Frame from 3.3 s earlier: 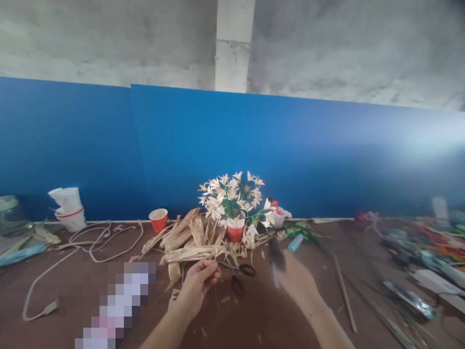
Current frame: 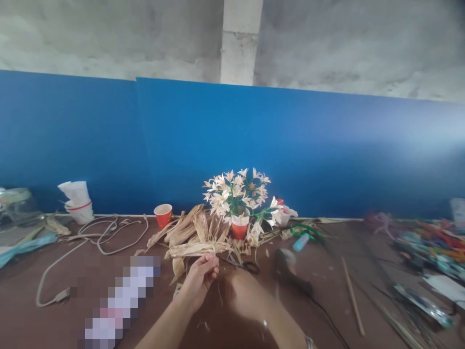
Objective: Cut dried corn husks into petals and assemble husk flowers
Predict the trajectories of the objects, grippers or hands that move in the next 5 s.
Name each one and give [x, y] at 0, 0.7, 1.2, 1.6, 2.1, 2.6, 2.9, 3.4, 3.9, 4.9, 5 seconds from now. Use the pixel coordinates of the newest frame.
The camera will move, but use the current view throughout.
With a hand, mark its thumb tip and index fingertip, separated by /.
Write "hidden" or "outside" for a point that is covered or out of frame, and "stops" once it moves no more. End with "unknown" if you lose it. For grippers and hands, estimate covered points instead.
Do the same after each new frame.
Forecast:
small corn husk flower: [217, 256] [228, 265] [224, 262] [215, 259] [224, 272] [224, 267] [222, 264] [223, 267] [226, 271] [229, 262] [229, 262]
left hand: [219, 261]/[214, 262] [229, 268]/[225, 268] [227, 269]/[222, 276] [218, 263]/[215, 270] [224, 272]/[222, 273] [228, 273]/[225, 268] [229, 271]/[225, 276] [225, 271]/[223, 275] [227, 273]/[224, 277] [229, 271]/[224, 269] [229, 272]/[225, 268]
right hand: [231, 295]/[229, 299] [233, 269]/[234, 269] [233, 271]/[231, 276] [245, 266]/[243, 269] [236, 271]/[228, 272] [234, 272]/[230, 273] [230, 270]/[231, 276] [239, 260]/[237, 268] [235, 272]/[232, 275] [238, 265]/[234, 269] [238, 265]/[234, 269]

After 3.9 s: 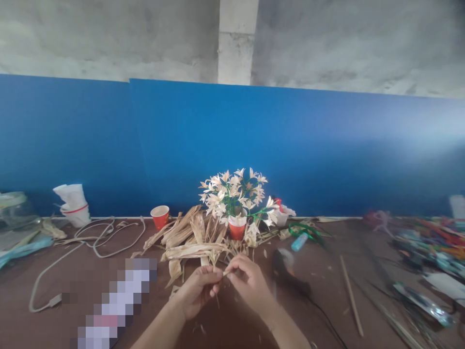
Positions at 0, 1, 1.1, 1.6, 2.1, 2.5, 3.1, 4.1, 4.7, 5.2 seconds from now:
small corn husk flower: [223, 272] [226, 263] [226, 263] [225, 264] [225, 264] [228, 267] [227, 268] [222, 267] stops
left hand: [224, 275]/[221, 278] [225, 272]/[221, 271] [226, 273]/[222, 269] [227, 270]/[225, 275] [225, 271]/[224, 278] [228, 274]/[224, 282] [224, 277]/[224, 278] [219, 272]/[220, 280] [219, 273]/[221, 280] [215, 277]/[216, 286]
right hand: [231, 273]/[228, 277] [234, 266]/[231, 270] [234, 266]/[231, 270] [233, 269]/[230, 273] [232, 271]/[229, 272] [234, 260]/[232, 271] [231, 263]/[235, 276] [226, 274]/[226, 285] [230, 272]/[225, 274] [222, 282]/[217, 288]

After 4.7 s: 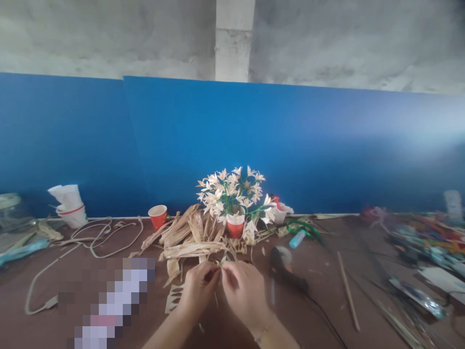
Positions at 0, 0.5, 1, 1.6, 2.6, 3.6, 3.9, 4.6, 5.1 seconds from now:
left hand: [218, 272]/[220, 279] [214, 276]/[215, 285] [219, 268]/[217, 275] [216, 271]/[217, 278] [219, 265]/[219, 271] [220, 269]/[221, 275] [219, 273]/[222, 282] [220, 268]/[218, 268] [227, 278]/[223, 281]
right hand: [228, 271]/[224, 272] [221, 281]/[215, 287] [226, 268]/[227, 282] [224, 273]/[226, 274] [230, 266]/[228, 269] [229, 269]/[227, 263] [227, 264]/[227, 276] stops

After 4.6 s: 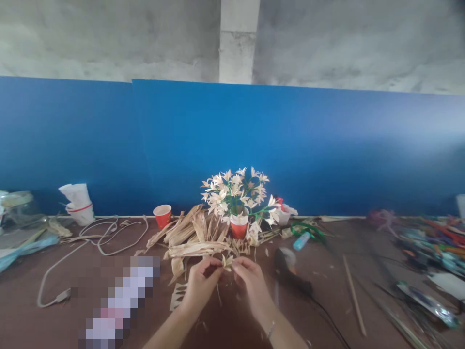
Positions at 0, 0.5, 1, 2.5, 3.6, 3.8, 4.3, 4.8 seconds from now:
left hand: [224, 268]/[222, 268] [231, 279]/[227, 281] [227, 269]/[223, 275] [222, 267]/[222, 269] [225, 270]/[225, 273] [228, 269]/[223, 271] stops

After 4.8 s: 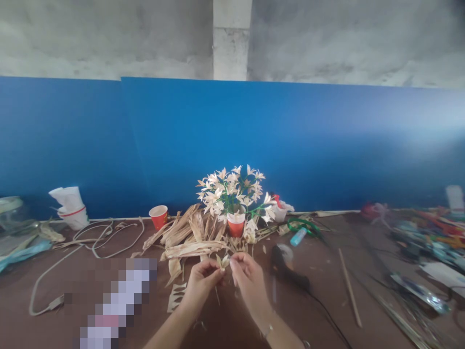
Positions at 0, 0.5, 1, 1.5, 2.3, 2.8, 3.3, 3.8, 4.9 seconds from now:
small corn husk flower: [222, 263] [222, 263] [221, 264] [230, 279] [235, 296] [220, 261] [222, 263] [220, 262] [228, 262]
left hand: [227, 269]/[221, 272] [223, 267]/[220, 269] [219, 268]/[221, 273] [227, 279]/[229, 285] [226, 295]/[230, 305] [215, 266]/[217, 270] [217, 268]/[218, 273] [219, 266]/[218, 271] [229, 274]/[228, 276]
right hand: [232, 259]/[231, 267] [224, 265]/[230, 278] [220, 277]/[225, 285] [229, 266]/[231, 272] [227, 284]/[231, 285] [231, 267]/[230, 275] [227, 270]/[226, 279] [227, 266]/[226, 277] [229, 264]/[230, 266]

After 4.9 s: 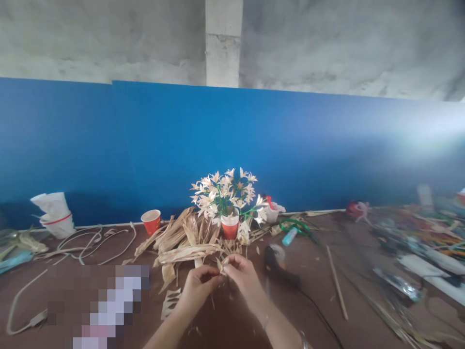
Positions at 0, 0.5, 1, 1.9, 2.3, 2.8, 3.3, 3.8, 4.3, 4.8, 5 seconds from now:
small corn husk flower: [222, 265] [225, 260] [261, 235] hidden hidden hidden hidden hidden hidden hidden hidden
long flat dried corn husk: [184, 253] [184, 253] [184, 253] [185, 253] [184, 245] stops
thin corn husk strip: hidden hidden hidden hidden hidden hidden [228, 247] [218, 255] [205, 283] stops
left hand: [224, 277]/[222, 278] [222, 271]/[220, 279] [216, 265]/[214, 279] [198, 258]/[196, 245] [187, 254]/[189, 242] [189, 255]/[189, 243] [191, 253]/[189, 243] [205, 257]/[208, 258] [200, 252]/[204, 256] [205, 256]/[210, 259] [206, 257]/[209, 256]
right hand: [224, 266]/[225, 268] [222, 269]/[222, 270] [253, 239]/[258, 251] [246, 254]/[239, 249] [246, 253]/[242, 253] [224, 265]/[223, 257] [238, 257]/[230, 258] [229, 261]/[224, 266] [226, 263]/[226, 261] [236, 261]/[232, 256] [236, 262]/[232, 255]

